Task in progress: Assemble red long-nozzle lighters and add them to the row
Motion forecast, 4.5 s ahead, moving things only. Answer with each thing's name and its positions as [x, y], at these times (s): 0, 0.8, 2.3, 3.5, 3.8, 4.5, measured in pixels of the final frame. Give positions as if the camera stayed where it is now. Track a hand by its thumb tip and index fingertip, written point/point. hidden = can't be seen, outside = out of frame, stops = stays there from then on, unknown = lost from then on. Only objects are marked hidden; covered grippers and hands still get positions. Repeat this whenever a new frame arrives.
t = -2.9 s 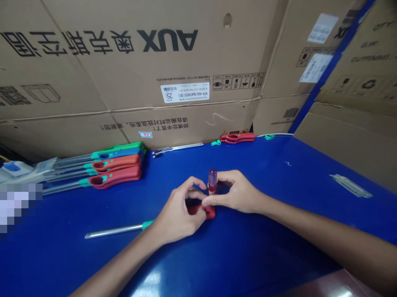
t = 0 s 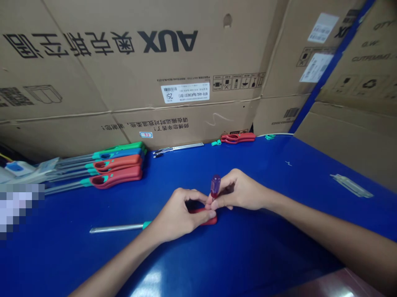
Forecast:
purple-handled screwdriver: [214, 190] [213, 190] [207, 186] [205, 183] stops
left hand: [217, 212]/[214, 215] [218, 215]/[215, 215] [211, 203]/[212, 206] [211, 204]/[211, 206] [211, 201]/[209, 210] [212, 202]/[212, 209]
right hand: [209, 211]/[208, 207] [209, 211]/[207, 208] [203, 207]/[199, 190] [200, 203]/[206, 195] [202, 204]/[201, 191] [199, 211]/[204, 191]

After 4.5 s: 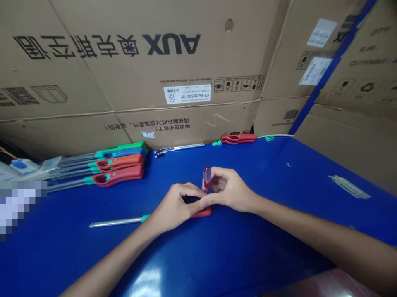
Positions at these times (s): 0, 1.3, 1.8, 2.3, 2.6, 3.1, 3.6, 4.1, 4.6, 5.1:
purple-handled screwdriver: [207, 181] [207, 183] [201, 179] [204, 182] [205, 184] [204, 185] [205, 189] stops
left hand: [213, 200]/[213, 207] [215, 200]/[209, 213] [211, 201]/[214, 206] [209, 202]/[212, 196] [208, 200]/[210, 198] [207, 201]/[209, 204] stops
right hand: [200, 208]/[205, 190] [198, 210]/[211, 196] [208, 175]/[190, 161] unknown

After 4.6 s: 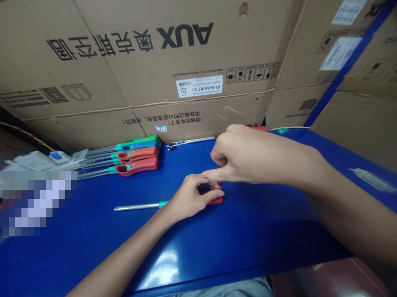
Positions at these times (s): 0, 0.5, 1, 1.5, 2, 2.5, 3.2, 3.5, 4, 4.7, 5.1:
right hand: [204, 172]/[218, 164] [231, 166]/[219, 175] [214, 165]/[221, 159] [236, 157]/[226, 170] [218, 163]/[227, 162] [224, 162]/[232, 164] [235, 160]/[227, 171] [220, 163]/[232, 166] [232, 161]/[226, 167] [214, 161]/[222, 161] [215, 168]/[221, 164]

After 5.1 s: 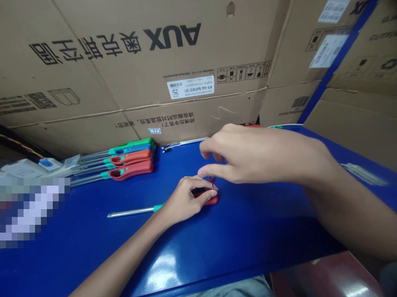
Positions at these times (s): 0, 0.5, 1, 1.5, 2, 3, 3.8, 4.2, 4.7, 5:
purple-handled screwdriver: [212, 179] [213, 178] [211, 178] [212, 179] [212, 167] [223, 146] [217, 176] stops
red long-nozzle lighter: [200, 200] [200, 200] [200, 200] [200, 200] [200, 200] [196, 198] [179, 200] [159, 197] [134, 210] [122, 202]
left hand: [216, 192]/[218, 196] [217, 192]/[220, 195] [216, 191]/[218, 195] [216, 192]/[219, 196] [216, 193]/[218, 197] [211, 200]/[209, 175] [176, 209]/[177, 192] [152, 209]/[157, 197] [119, 219]/[128, 213] [103, 208]/[118, 204]
right hand: [206, 170]/[213, 166] [215, 168]/[217, 173] [202, 170]/[213, 167] [208, 169]/[215, 169] [204, 170]/[213, 166] [226, 127]/[237, 140] [228, 177]/[225, 178] stops

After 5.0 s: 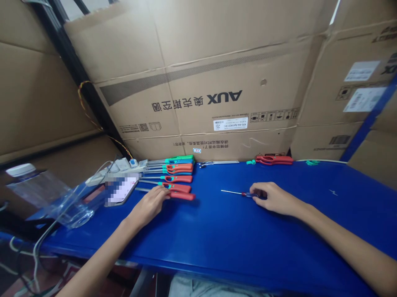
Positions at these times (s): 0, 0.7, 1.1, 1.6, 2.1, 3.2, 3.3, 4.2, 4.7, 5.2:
red long-nozzle lighter: [175, 195] [180, 176] [181, 175] [183, 175] [184, 174] [182, 175] [182, 175] [184, 172] stops
left hand: [166, 195]/[172, 196] [176, 180]/[176, 174] [176, 180]/[175, 174] unknown

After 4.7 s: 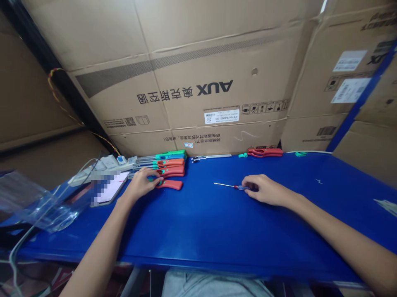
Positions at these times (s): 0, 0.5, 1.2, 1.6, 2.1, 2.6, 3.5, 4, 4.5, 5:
purple-handled screwdriver: [236, 186] [236, 187] [236, 187] [236, 187] [236, 187] [236, 187] [236, 186] [284, 152] [275, 155] [276, 154]
red long-nozzle lighter: [167, 183] [166, 185] [168, 171] [168, 172] [169, 173] [169, 173] [166, 173] stops
red lighter shell half: [265, 151] [265, 151] [265, 151] [265, 151] [265, 151] [265, 151] [265, 151] [265, 151] [263, 151] [273, 145]
left hand: [162, 179]/[161, 180] [161, 189]/[158, 189] [162, 174]/[160, 176] [165, 169]/[163, 169] [165, 171]/[163, 172] [166, 171]/[162, 173] [167, 169]/[165, 169] [188, 179]/[188, 181] [198, 188]/[198, 190] [200, 191]/[198, 193]
right hand: [244, 191]/[242, 190] [244, 191]/[242, 191] [245, 190]/[242, 190] [246, 191]/[242, 190] [245, 191]/[242, 190] [245, 191]/[242, 191] [244, 191]/[241, 190] [283, 153]/[280, 154] [272, 156]/[270, 158] [272, 161]/[275, 169]

